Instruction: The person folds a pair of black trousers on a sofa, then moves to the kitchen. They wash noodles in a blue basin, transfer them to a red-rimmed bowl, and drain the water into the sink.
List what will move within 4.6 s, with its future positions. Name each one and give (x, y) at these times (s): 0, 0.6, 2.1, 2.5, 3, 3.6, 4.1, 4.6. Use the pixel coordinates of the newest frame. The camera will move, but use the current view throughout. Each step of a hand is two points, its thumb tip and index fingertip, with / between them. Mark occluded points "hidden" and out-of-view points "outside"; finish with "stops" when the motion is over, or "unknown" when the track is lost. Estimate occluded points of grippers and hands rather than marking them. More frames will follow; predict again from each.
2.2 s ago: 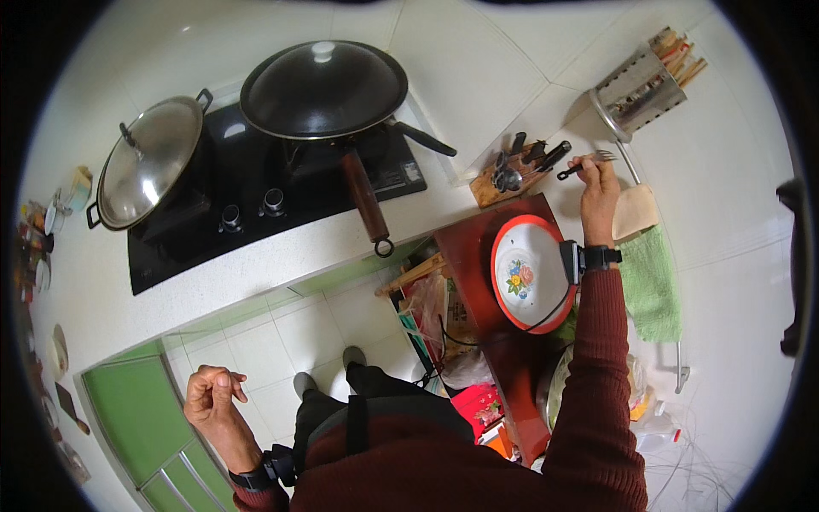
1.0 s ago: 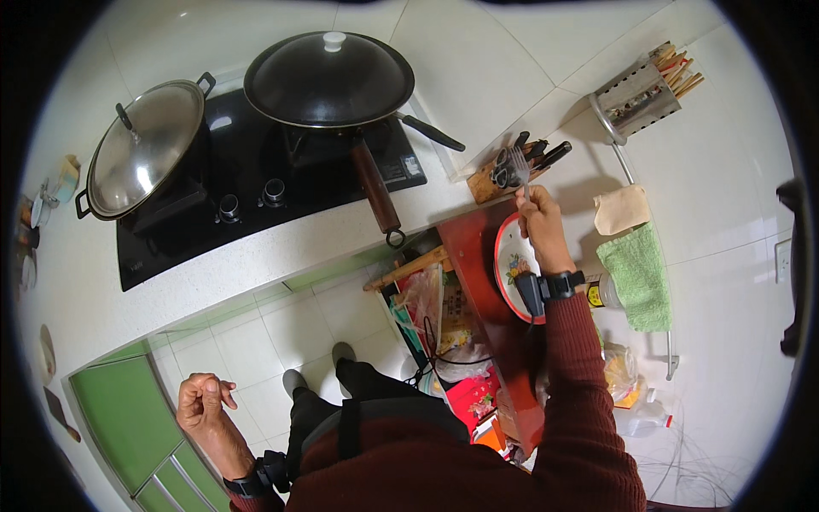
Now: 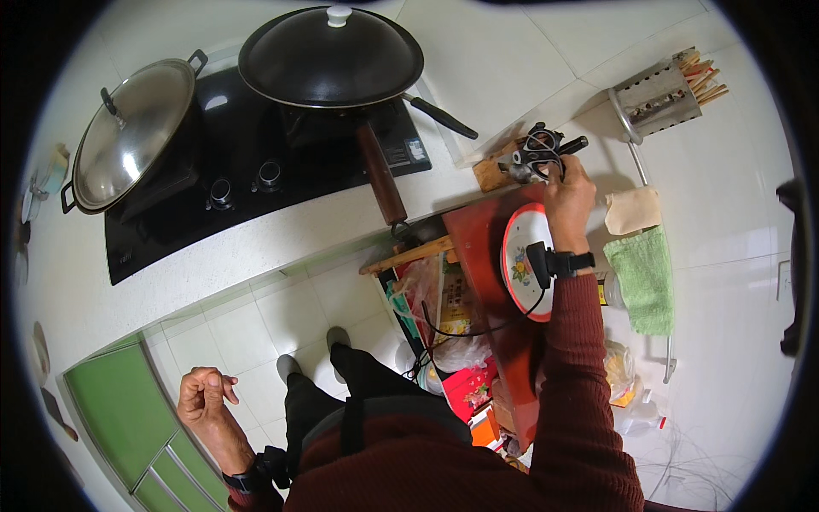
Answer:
black-handled metal fork: (553, 156) (631, 139) (578, 110) (590, 112) (562, 163) (550, 152) (530, 159) (527, 160)
black-handled kitchen scissors: (541, 143) (602, 124) (554, 129) stops
left hand: (212, 371)/(218, 379) (225, 369)/(230, 371) (244, 367)/(250, 375) (242, 364)/(248, 372) (247, 360)/(253, 365) (236, 370)/(243, 379) (233, 372)/(239, 379) (242, 369)/(249, 376)
right hand: (553, 164)/(560, 160) (630, 148)/(636, 136) (577, 125)/(573, 114) (595, 122)/(594, 103) (550, 156)/(531, 174) (537, 146)/(530, 156) (527, 153)/(525, 155) (522, 155)/(524, 152)

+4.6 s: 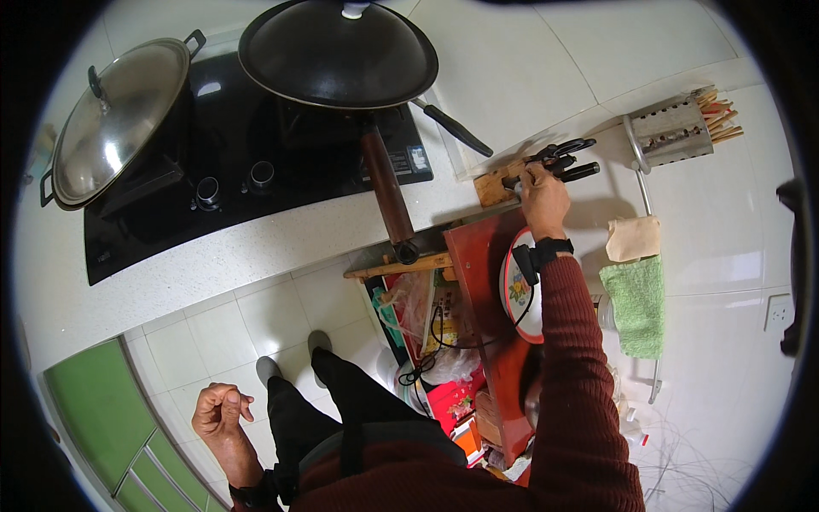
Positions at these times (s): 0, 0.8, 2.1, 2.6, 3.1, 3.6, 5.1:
left hand: (230, 389)/(237, 395) (236, 389)/(238, 390) (146, 488)/(150, 484) outside outside unknown
right hand: (527, 172)/(529, 169) (519, 193)/(519, 179) (210, 401)/(208, 393) (152, 480)/(150, 472) (116, 503)/(116, 500) unknown

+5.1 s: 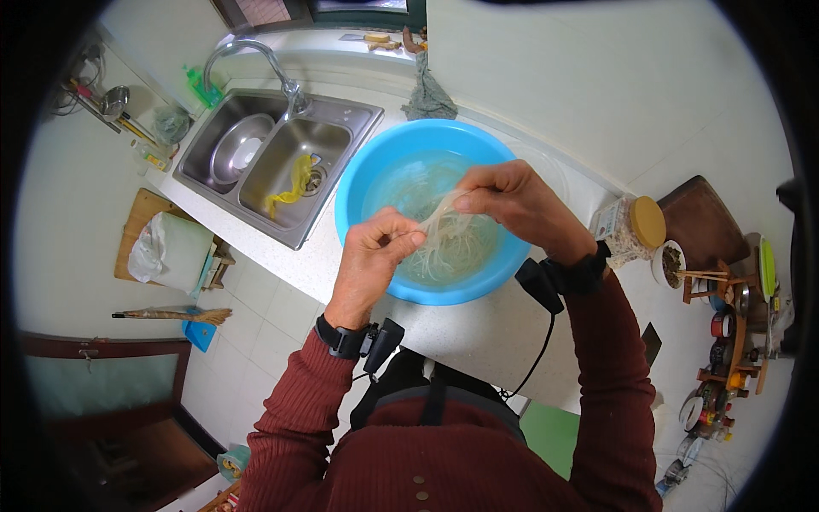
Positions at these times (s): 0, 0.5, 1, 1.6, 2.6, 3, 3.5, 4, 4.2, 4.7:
bunch of pale noodles: (444, 228) (443, 232) (440, 242) (451, 210) (440, 243) (443, 227) (461, 240) (455, 263) (454, 266) (472, 193)
left hand: (424, 237)/(421, 238) (370, 230)/(370, 222) (373, 251)/(370, 230) (378, 258)/(377, 240) (348, 276)/(347, 260) (350, 273)/(350, 258) (363, 276)/(363, 259) (370, 277)/(371, 262) (380, 272)/(381, 256) (384, 258)/(386, 241)
right hand: (459, 204)/(462, 210) (483, 191)/(485, 193) (480, 263)/(477, 262) (482, 189)/(475, 188) (401, 228)/(397, 206) (438, 251)/(462, 238) (448, 281)/(478, 275) (492, 300)/(483, 286) (491, 289)/(482, 283) (500, 210)/(488, 202)

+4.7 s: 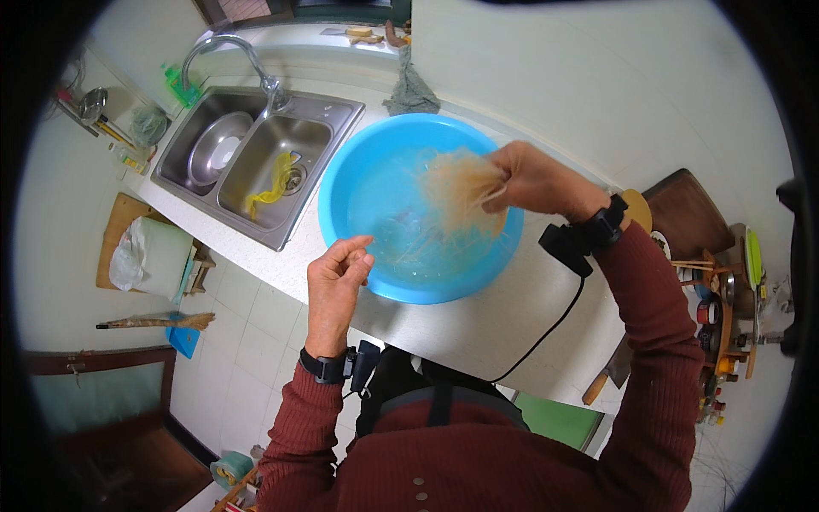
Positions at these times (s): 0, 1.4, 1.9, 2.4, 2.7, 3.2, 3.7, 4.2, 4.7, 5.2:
bunch of pale noodles: (461, 189) (401, 202) (412, 219) (432, 231) (431, 224) stops
left hand: (372, 258)/(372, 240) (325, 264)/(319, 237) (319, 273)/(315, 249) (336, 288)/(330, 262) (337, 307)/(332, 287) (312, 339)/(309, 333) (252, 459)/(256, 464) outside outside outside
right hand: (490, 206)/(477, 198) (421, 225)/(428, 217) (426, 233)/(436, 225) (452, 227)/(454, 205) (465, 216)/(457, 194) (488, 206)/(489, 204) (311, 304)/(314, 295) (261, 421)/(264, 418) (272, 434)/(276, 430) (286, 496)/(289, 493)

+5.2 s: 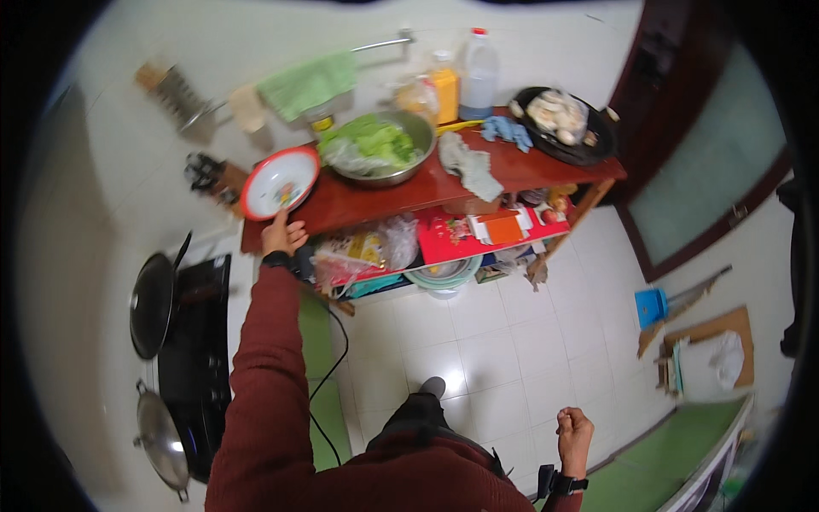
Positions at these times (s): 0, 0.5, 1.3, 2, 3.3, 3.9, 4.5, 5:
red-rimmed floral enamel bowl: (280, 183) (258, 200) (627, 409) outside outside outside hidden hidden
left hand: (283, 206)/(290, 215) (264, 233)/(265, 234) (582, 410)/(586, 399) outside/(623, 511) outside outside outside unknown
right hand: (564, 415)/(561, 419) (556, 426)/(554, 427) outside outside outside outside unknown

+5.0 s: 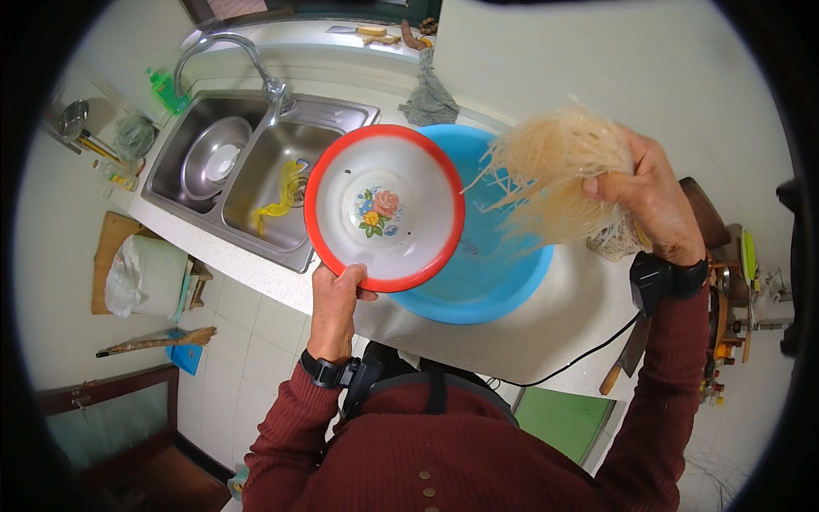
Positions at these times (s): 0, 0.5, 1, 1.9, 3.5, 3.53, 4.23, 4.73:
red-rimmed floral enamel bowl: (384, 209) (400, 218) (403, 219) (408, 222) (561, 305) stops
bunch of pale noodles: (557, 173) (563, 49) (430, 200) (412, 223) (556, 301) stops
left hand: (361, 264)/(369, 258) (367, 267)/(376, 263) (368, 273)/(380, 270) (370, 279)/(380, 270) (498, 347)/(503, 330) (492, 346)/(500, 329) (318, 269)/(332, 247) (336, 259)/(350, 241)
right hand: (588, 181)/(568, 140) (646, 30)/(609, 1) (445, 190)/(432, 155) (484, 219)/(500, 184) (575, 311)/(584, 283) (558, 303)/(565, 271) (401, 235)/(402, 200) (437, 303)/(428, 281)

